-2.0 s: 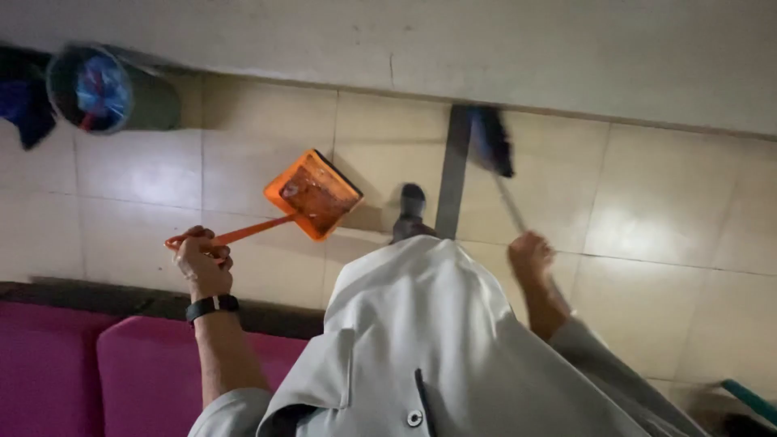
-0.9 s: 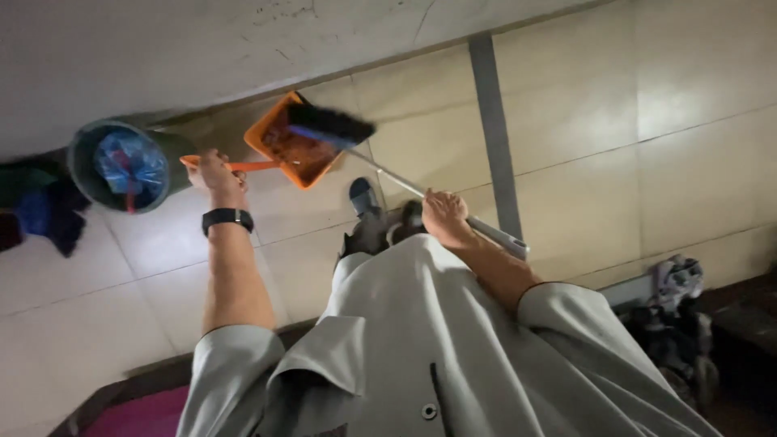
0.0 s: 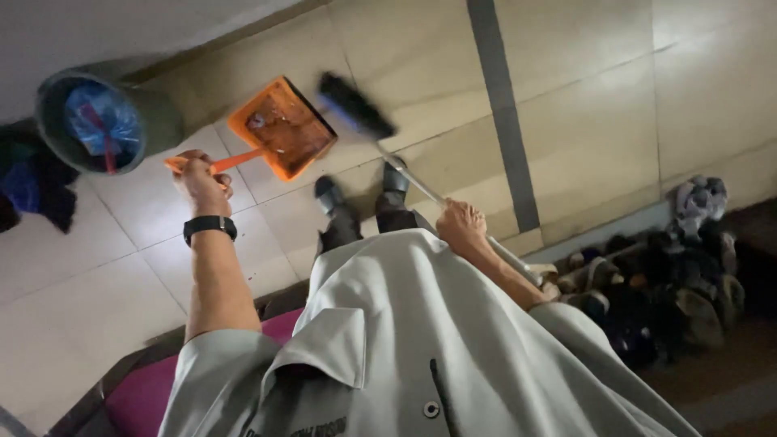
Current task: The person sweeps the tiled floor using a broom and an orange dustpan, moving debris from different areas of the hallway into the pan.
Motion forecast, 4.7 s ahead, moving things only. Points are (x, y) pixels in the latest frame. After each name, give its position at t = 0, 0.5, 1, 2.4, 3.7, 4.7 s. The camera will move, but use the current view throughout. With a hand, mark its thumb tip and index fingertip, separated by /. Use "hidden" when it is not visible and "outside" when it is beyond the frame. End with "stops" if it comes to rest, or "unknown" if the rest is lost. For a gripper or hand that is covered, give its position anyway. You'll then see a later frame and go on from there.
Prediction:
orange long-handled dustpan: (280, 131) (215, 190) (154, 255) (61, 334) outside outside
blue broom with black bristles and silver handle: (357, 109) (406, 141) (267, 98) (101, 248) (70, 227) outside
left hand: (205, 164)/(196, 155) (132, 248)/(125, 238) (101, 319)/(91, 313) (43, 385)/(38, 381) outside outside
right hand: (449, 216)/(452, 213) (457, 244)/(470, 244) (416, 179)/(423, 176) (235, 242)/(238, 230) (184, 254)/(190, 243) (84, 214)/(89, 202)

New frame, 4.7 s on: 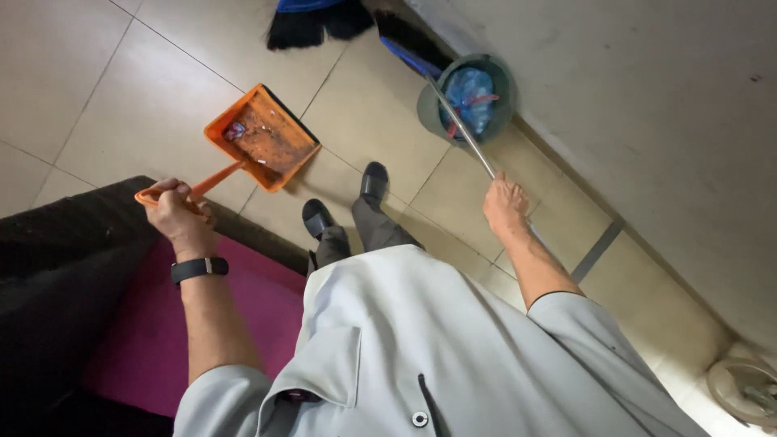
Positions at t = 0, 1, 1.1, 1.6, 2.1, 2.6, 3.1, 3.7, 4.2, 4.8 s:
orange long-handled dustpan: (260, 141) (265, 124) (267, 120) (266, 122) (249, 109) (187, 81) (196, 89) (217, 103) (199, 103) (53, 65)
blue broom with black bristles and silver handle: (413, 51) (420, 43) (415, 48) (402, 49) (376, 61) (317, 75) (335, 113) (431, 180) (338, 146) (284, 98)
left hand: (176, 193)/(169, 182) (177, 174)/(173, 163) (180, 172)/(173, 160) (181, 166)/(173, 157) (110, 150)/(105, 134) (47, 80)/(44, 66) (99, 81)/(96, 68) (91, 121)/(88, 99) (130, 105)/(125, 95) outside
right hand: (497, 190)/(499, 184) (513, 155)/(514, 155) (498, 154)/(498, 156) (506, 166)/(507, 167) (490, 194)/(492, 193) (412, 231)/(414, 227) (384, 238)/(385, 242) (483, 329)/(484, 328) (392, 271)/(396, 274) (353, 206)/(361, 211)

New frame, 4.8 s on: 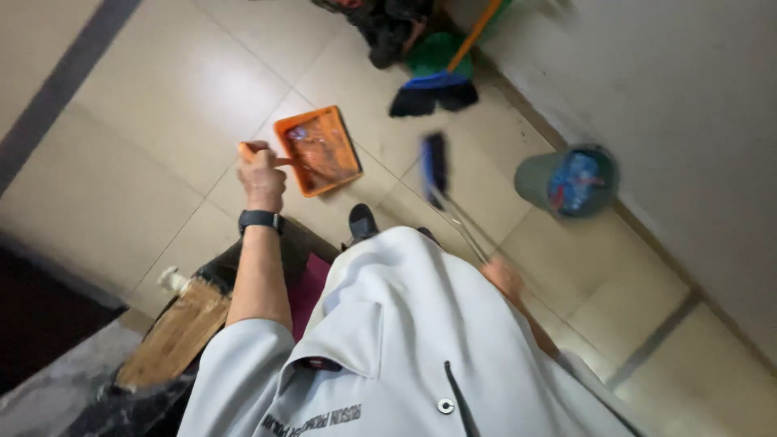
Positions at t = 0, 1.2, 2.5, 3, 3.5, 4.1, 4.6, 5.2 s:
orange long-handled dustpan: (317, 152) (223, 66) outside outside outside outside outside outside
blue broom with black bristles and silver handle: (433, 170) (324, 41) (225, 1) outside outside outside outside outside
left hand: (265, 150)/(264, 144) (149, 77)/(149, 72) outside outside outside outside outside outside
right hand: (484, 266)/(489, 270) (423, 143)/(427, 146) (294, 140)/(303, 149) (143, 93)/(156, 103) (136, 106)/(146, 118) outside outside outside

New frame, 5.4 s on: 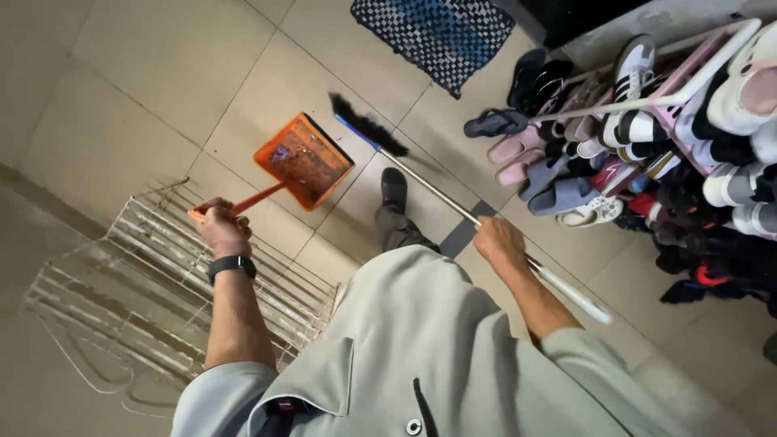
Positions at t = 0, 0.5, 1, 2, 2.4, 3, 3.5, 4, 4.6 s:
orange long-handled dustpan: (302, 163) (302, 149) (253, 124) (180, 87) (130, 49) outside outside outside outside
blue broom with black bristles and silver handle: (367, 129) (401, 104) (409, 124) (270, 62) (376, 107) outside outside outside (145, 50)
left hand: (223, 212)/(216, 201) (211, 203)/(200, 195) (144, 161)/(136, 151) (78, 80)/(75, 68) (7, 63)/(4, 51) (15, 35)/(11, 20) (5, 26)/(2, 15) outside outside
right hand: (479, 231)/(481, 229) (471, 218)/(473, 220) (448, 243)/(454, 243) (342, 217)/(347, 215) (387, 202)/(391, 208) (385, 5)/(397, 8) (279, 60)/(287, 61) (217, 100)/(228, 107) (206, 171)/(217, 177)

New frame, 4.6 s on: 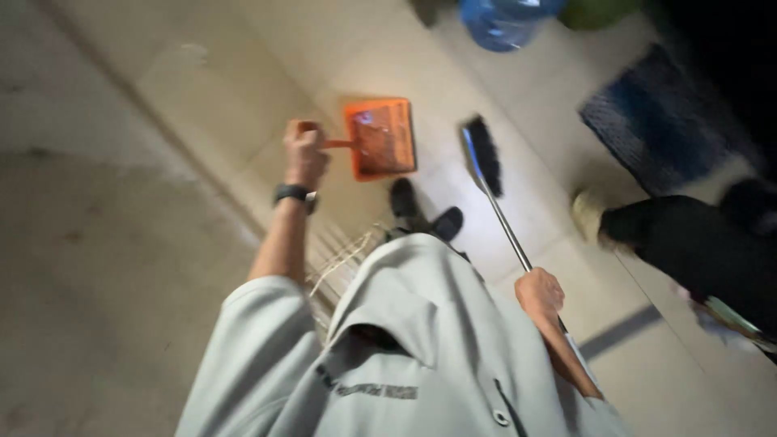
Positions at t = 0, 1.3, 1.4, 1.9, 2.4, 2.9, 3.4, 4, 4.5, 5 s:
orange long-handled dustpan: (378, 140) (418, 164) (419, 167) (413, 165) (421, 167) (421, 163) (438, 150) (444, 149) (446, 154) (438, 155)
blue broom with black bristles and silver handle: (480, 158) (530, 213) (549, 215) (549, 205) (622, 210) (545, 180) (604, 209) (564, 203) (561, 264) (580, 226)
left hand: (313, 130)/(316, 128) (307, 156)/(311, 143) (306, 152)/(310, 142) (327, 147)/(330, 137) (330, 148)/(333, 144) (348, 142)/(346, 137) (348, 129)/(353, 117) (343, 132)/(349, 123) (347, 130)/(351, 125) (353, 142)/(353, 131)
right hand: (524, 279)/(527, 284) (533, 355)/(527, 358) (556, 373)/(551, 375) (536, 317)/(534, 321) (608, 356)/(606, 354) (553, 315)/(550, 315) (583, 319)/(582, 325) (549, 383)/(546, 385) (523, 374)/(515, 377) (556, 382)/(554, 384)

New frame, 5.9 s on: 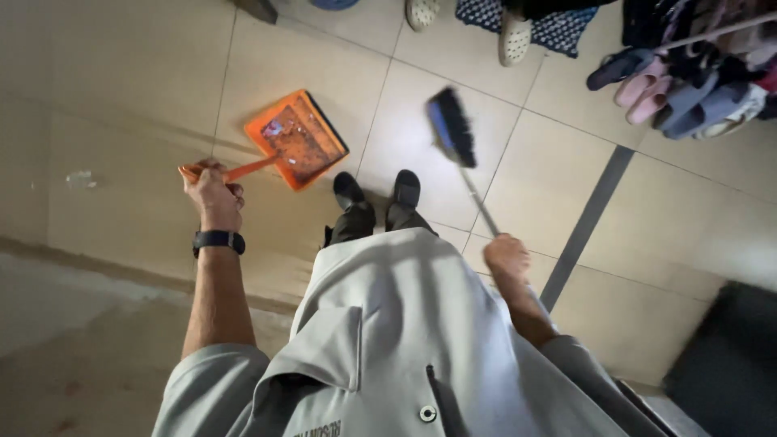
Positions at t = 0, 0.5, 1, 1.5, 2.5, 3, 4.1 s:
orange long-handled dustpan: (295, 141) (289, 112) (303, 75) (303, 65) (309, 63) (307, 55) (184, 47)
blue broom with black bristles and silver handle: (450, 127) (371, 43) (451, 9) outside (562, 41) outside (337, 17)
left hand: (213, 173)/(209, 162) (190, 141)/(178, 128) (204, 130)/(198, 115) (200, 119)/(194, 104) (195, 117)/(190, 104) (209, 116)/(201, 100) (89, 85)/(84, 73)
right hand: (500, 242)/(505, 245) (474, 198)/(473, 197) (498, 143)/(498, 147) (554, 133)/(556, 137) (576, 149)/(577, 160) (538, 125)/(538, 124) (407, 140)/(414, 146)

